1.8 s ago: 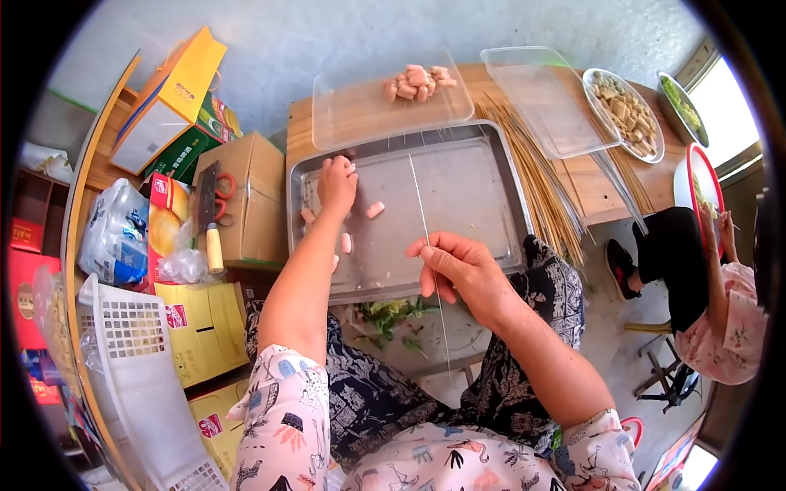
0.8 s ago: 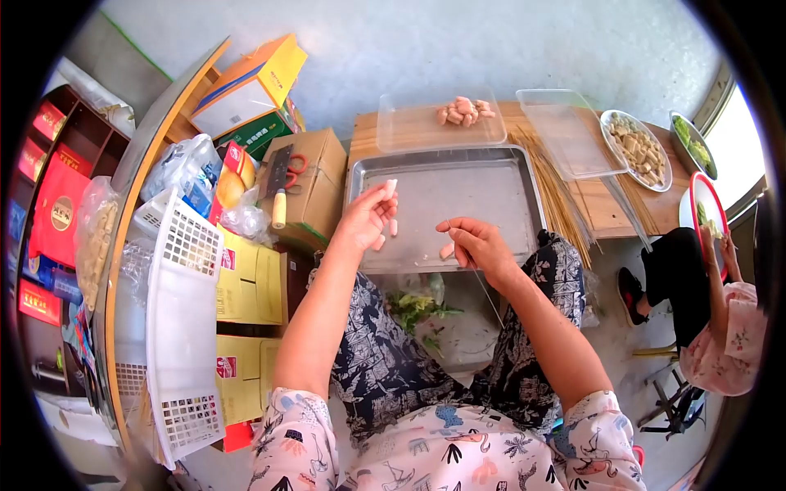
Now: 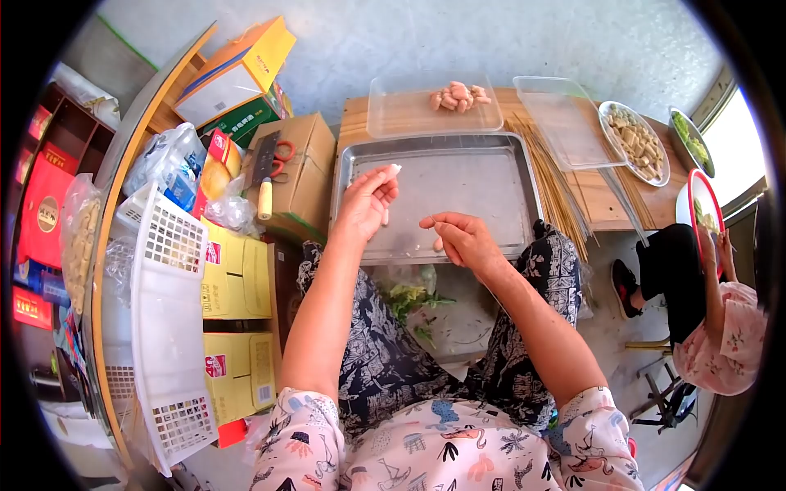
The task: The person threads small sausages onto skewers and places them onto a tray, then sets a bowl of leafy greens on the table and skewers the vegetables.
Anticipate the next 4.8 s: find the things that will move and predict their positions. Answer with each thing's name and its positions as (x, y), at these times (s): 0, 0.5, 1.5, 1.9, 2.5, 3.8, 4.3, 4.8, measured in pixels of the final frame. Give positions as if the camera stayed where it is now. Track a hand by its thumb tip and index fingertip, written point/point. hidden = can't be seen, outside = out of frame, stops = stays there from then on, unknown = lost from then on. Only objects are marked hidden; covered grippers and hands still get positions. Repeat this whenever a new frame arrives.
thin metal skewer: (445, 233) (446, 235) (447, 236) (447, 236) (445, 237) (448, 237) (450, 232) (476, 223)
small pink sausage: (391, 172) (395, 173) (398, 172) (402, 173) (396, 171) (407, 175) (418, 180) (460, 178)
left hand: (390, 171)/(390, 170) (389, 172)/(392, 170) (388, 173)/(393, 170) (390, 175)/(393, 170) (388, 174)/(391, 172) (397, 176)/(401, 171) (408, 182)/(406, 179) (442, 221)/(442, 216)
right hand: (439, 226)/(424, 227) (440, 227)/(425, 228) (440, 227)/(424, 228) (439, 226)/(425, 226) (437, 227)/(422, 228) (439, 224)/(425, 224) (441, 219)/(428, 222) (466, 194)/(454, 200)

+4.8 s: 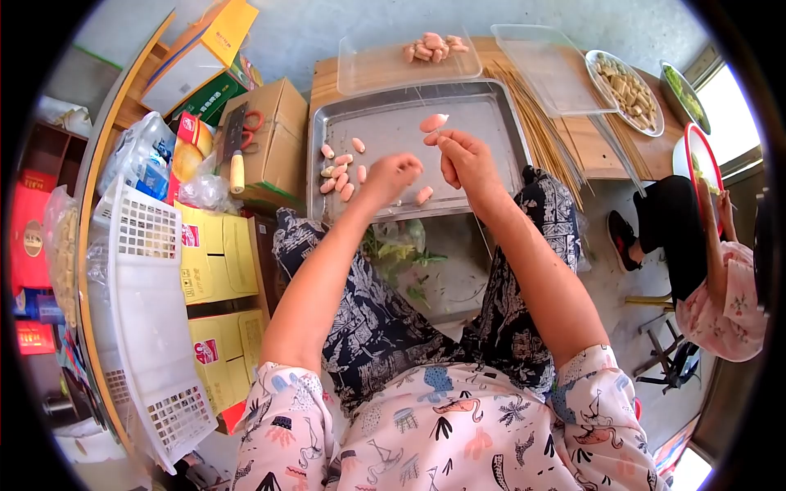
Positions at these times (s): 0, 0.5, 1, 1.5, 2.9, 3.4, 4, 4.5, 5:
thin metal skewer: (456, 169) (458, 169) (441, 184) (433, 192) (435, 194) (445, 186) (451, 185) (436, 199) (432, 202)
small pink sausage: (434, 123) (438, 123) (415, 148) (404, 162) (405, 159) (420, 142) (425, 146) (404, 162) (402, 165)
small pink sausage: (424, 195) (401, 164) (376, 132) (367, 131) (389, 139) (414, 133) (420, 136) (397, 154) (393, 158)
small pink sausage: (361, 173) (361, 173) (361, 173) (361, 173) (361, 173) (361, 173) (363, 152) (366, 133) (369, 134)
left hand: (421, 172)/(421, 167) (420, 189)/(420, 185) (367, 132)/(375, 126) (356, 131)/(367, 125) (378, 137)/(381, 134) (367, 145)/(371, 144) (379, 169)/(379, 162) (363, 133)/(364, 130) (358, 135)/(367, 132)
right hand: (442, 139)/(430, 147) (447, 140)/(434, 146) (427, 163)/(417, 171) (418, 175)/(407, 185) (417, 172)/(407, 182) (431, 157)/(419, 167) (436, 162)/(426, 172) (416, 176)/(409, 186) (415, 179)/(407, 189)

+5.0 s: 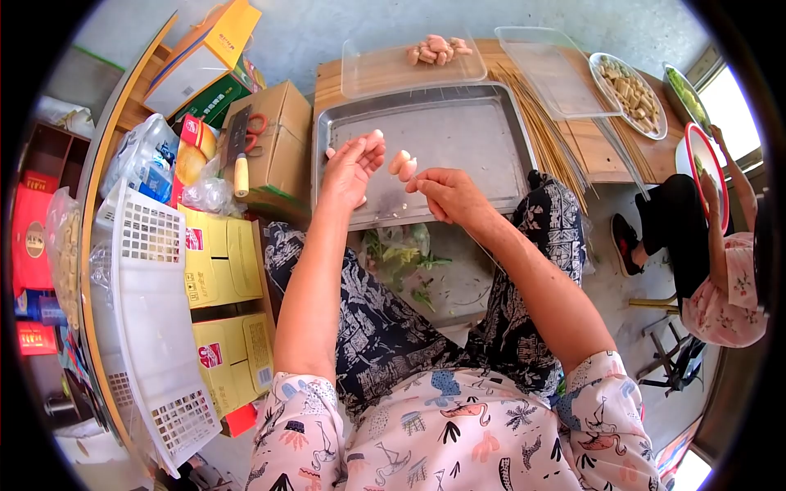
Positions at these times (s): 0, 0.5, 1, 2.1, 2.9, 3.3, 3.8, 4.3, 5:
small pink sausage: (408, 169) (406, 171) (408, 170) (393, 159) (396, 159) (408, 157) (409, 159) (395, 175) (394, 178)
small pink sausage: (399, 162) (398, 162) (399, 162) (385, 150) (388, 151) (401, 148) (401, 151) (386, 167) (385, 170)
small pink sausage: (375, 137) (376, 138) (377, 136) (378, 141) (381, 140) (395, 139) (397, 141) (378, 160) (376, 163)
small pink sausage: hidden hidden hidden hidden hidden hidden (367, 172) (357, 143) (356, 142)
left hand: (363, 139)/(372, 136) (364, 140)/(369, 135) (368, 140)/(363, 133) (369, 141)/(363, 135) (376, 142)/(368, 135) (366, 157)/(364, 155) (372, 173)/(363, 170) (349, 147)/(344, 144) (348, 145)/(342, 142)

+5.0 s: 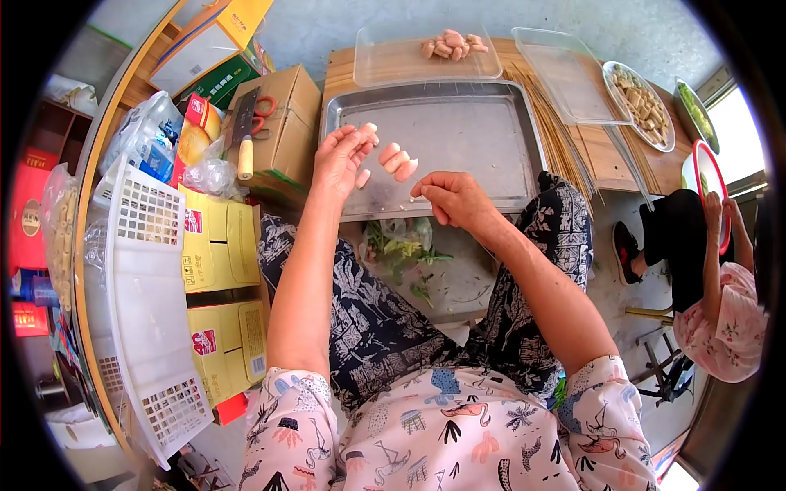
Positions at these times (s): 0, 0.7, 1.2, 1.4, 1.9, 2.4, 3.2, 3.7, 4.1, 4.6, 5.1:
thin metal skewer: (436, 205) (437, 202) (453, 179) (458, 164) (445, 165) (442, 161) (455, 164) (453, 163) (462, 160) (461, 165) (440, 188)
small pink sausage: (405, 169) (406, 165) (438, 133) (445, 126) (433, 128) (431, 121) (438, 118) (435, 121) (444, 118) (440, 125) (410, 153)
small pink sausage: (397, 161) (398, 155) (433, 123) (442, 115) (428, 117) (426, 108) (431, 106) (428, 109) (438, 106) (432, 113) (400, 143)
small pink sausage: (389, 152) (390, 146) (430, 112) (439, 105) (424, 106) (421, 97) (427, 94) (422, 98) (432, 95) (427, 101) (392, 134)
small pink sausage: (367, 130) (378, 131) (392, 135) (428, 152) (432, 157) (430, 152) hidden hidden hidden hidden hidden
small pink sausage: (362, 178) (362, 178) (362, 178) (362, 178) (362, 178) (362, 178) (362, 178) (362, 178) (362, 178) (369, 173) (346, 117)
left hand: (359, 133)/(353, 129) (374, 132)/(366, 125) (393, 136)/(378, 128) (426, 157)/(421, 141) (422, 159)/(418, 142) (405, 146)/(414, 138) (437, 236)/(442, 238) (367, 248)/(371, 248) (370, 212)/(378, 220) (370, 172)/(362, 168) (340, 116)/(346, 115)
right hand: (426, 191)/(418, 200) (425, 184)/(415, 191) (440, 158)/(435, 159) (443, 153)/(440, 153) (439, 154)/(434, 156) (439, 149)/(432, 151) (448, 147)/(433, 139) (448, 150)/(432, 146) (459, 147)/(440, 144) (455, 152)/(438, 152) (432, 178)/(419, 180)

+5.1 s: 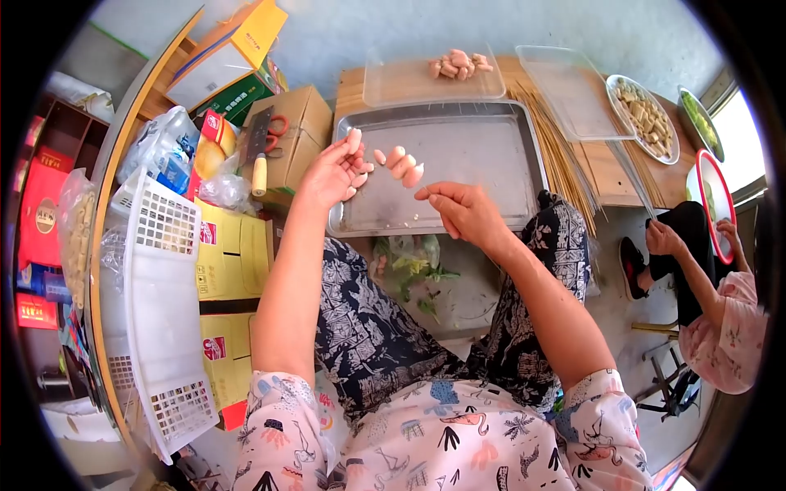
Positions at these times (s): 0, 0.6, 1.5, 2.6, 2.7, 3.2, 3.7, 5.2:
thin metal skewer: (441, 209) (435, 207) (435, 208) (435, 203) (428, 203) (432, 195) (469, 144) hidden
small pink sausage: (413, 176) (406, 177) (408, 177) (399, 167) (387, 162) (382, 154) (426, 101) hidden
small pink sausage: (403, 166) (397, 167) (398, 168) (390, 157) (378, 153) (374, 147) (416, 92) hidden
small pink sausage: (395, 157) (388, 158) (390, 158) (382, 148) (370, 144) (366, 139) (410, 86) hidden
small pink sausage: (354, 140) (354, 130) (362, 133) (367, 138) (355, 137) (343, 128) (395, 79) hidden
left hand: (349, 139)/(354, 138) (355, 130)/(362, 129) (358, 135)/(369, 133) (377, 135)/(381, 143) (366, 131)/(369, 140) (360, 126)/(357, 144) (348, 135)/(353, 130) (387, 132)/(398, 130)
right hand: (433, 199)/(421, 202) (428, 201)/(414, 203) (428, 200)/(415, 202) (427, 196)/(416, 197) (425, 201)/(418, 199) (439, 203)/(433, 193) (472, 149)/(464, 147) (606, 189)/(603, 189)

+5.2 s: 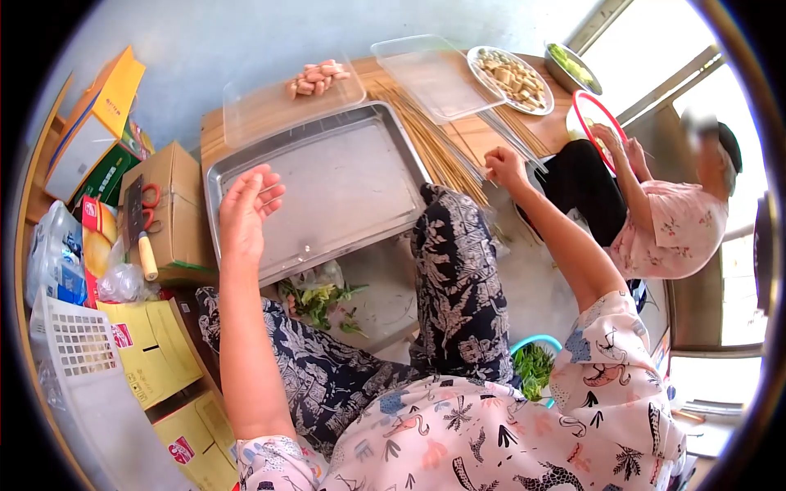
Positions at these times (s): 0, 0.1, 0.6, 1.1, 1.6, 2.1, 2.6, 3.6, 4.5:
thin metal skewer: hidden hidden hidden (451, 145) (462, 152) (360, 270) (327, 252) (340, 229) (336, 229)
left hand: (257, 175)/(267, 169) (258, 178)/(267, 171) (284, 174)/(290, 170) (288, 173)/(294, 171) (281, 176)/(289, 172) (242, 179)/(256, 170) (264, 191)/(273, 184) (256, 239)/(261, 234) (262, 188)/(262, 185)
right hand: (488, 159)/(485, 160) (495, 174)/(495, 175) (483, 180)/(485, 181) (486, 177)/(486, 178) (491, 159)/(492, 166) (375, 281)/(378, 290) (328, 231)/(322, 229) (325, 207)/(316, 218) (321, 217)/(310, 224)

